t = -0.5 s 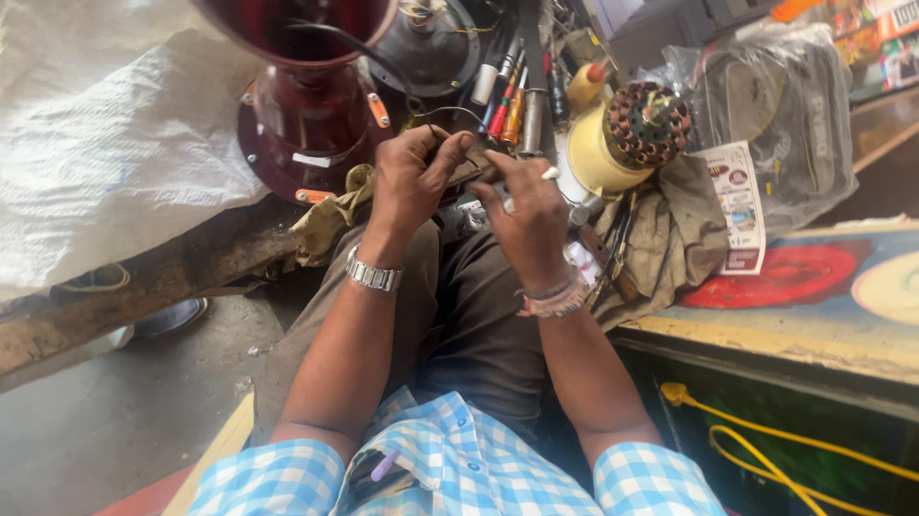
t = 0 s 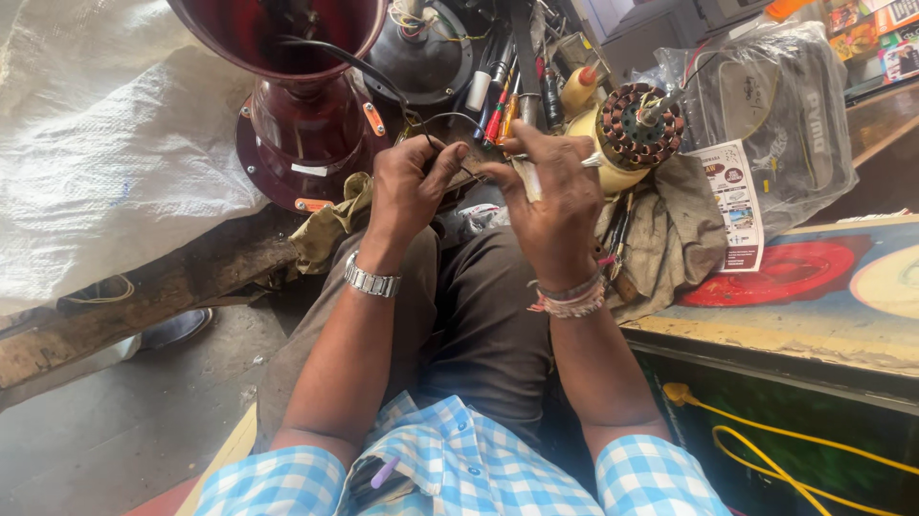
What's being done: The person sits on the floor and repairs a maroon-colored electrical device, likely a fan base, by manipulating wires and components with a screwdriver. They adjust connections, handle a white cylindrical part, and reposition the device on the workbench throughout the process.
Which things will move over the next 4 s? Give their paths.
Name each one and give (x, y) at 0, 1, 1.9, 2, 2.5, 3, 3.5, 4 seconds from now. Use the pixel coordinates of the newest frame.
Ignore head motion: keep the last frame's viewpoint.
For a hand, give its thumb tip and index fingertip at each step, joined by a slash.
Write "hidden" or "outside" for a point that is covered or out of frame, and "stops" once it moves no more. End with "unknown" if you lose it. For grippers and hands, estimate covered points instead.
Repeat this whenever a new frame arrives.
black cable with thin wire leads: (424, 129) (308, 132) (308, 132) (308, 132) (308, 132) hidden hidden hidden
pair of dark test probes with leads: (616, 232) (616, 232) (563, 285) (565, 292) (560, 272) (579, 302) (547, 254) (554, 289)
small white cylindrical part: (528, 179) (585, 333) hidden hidden hidden hidden hidden hidden
left hand: (462, 147)/(448, 161) (468, 254)/(449, 243) (560, 287)/(570, 292) (565, 291)/(572, 294) (560, 272)/(560, 273) (551, 297)/(561, 291) (509, 240)/(511, 238) (546, 283)/(547, 282)
right hand: (489, 167)/(516, 132) (542, 319)/(553, 302) (545, 346)/(550, 343) (544, 347)/(547, 343) (561, 297)/(570, 297) (554, 327)/(565, 316) outside unknown

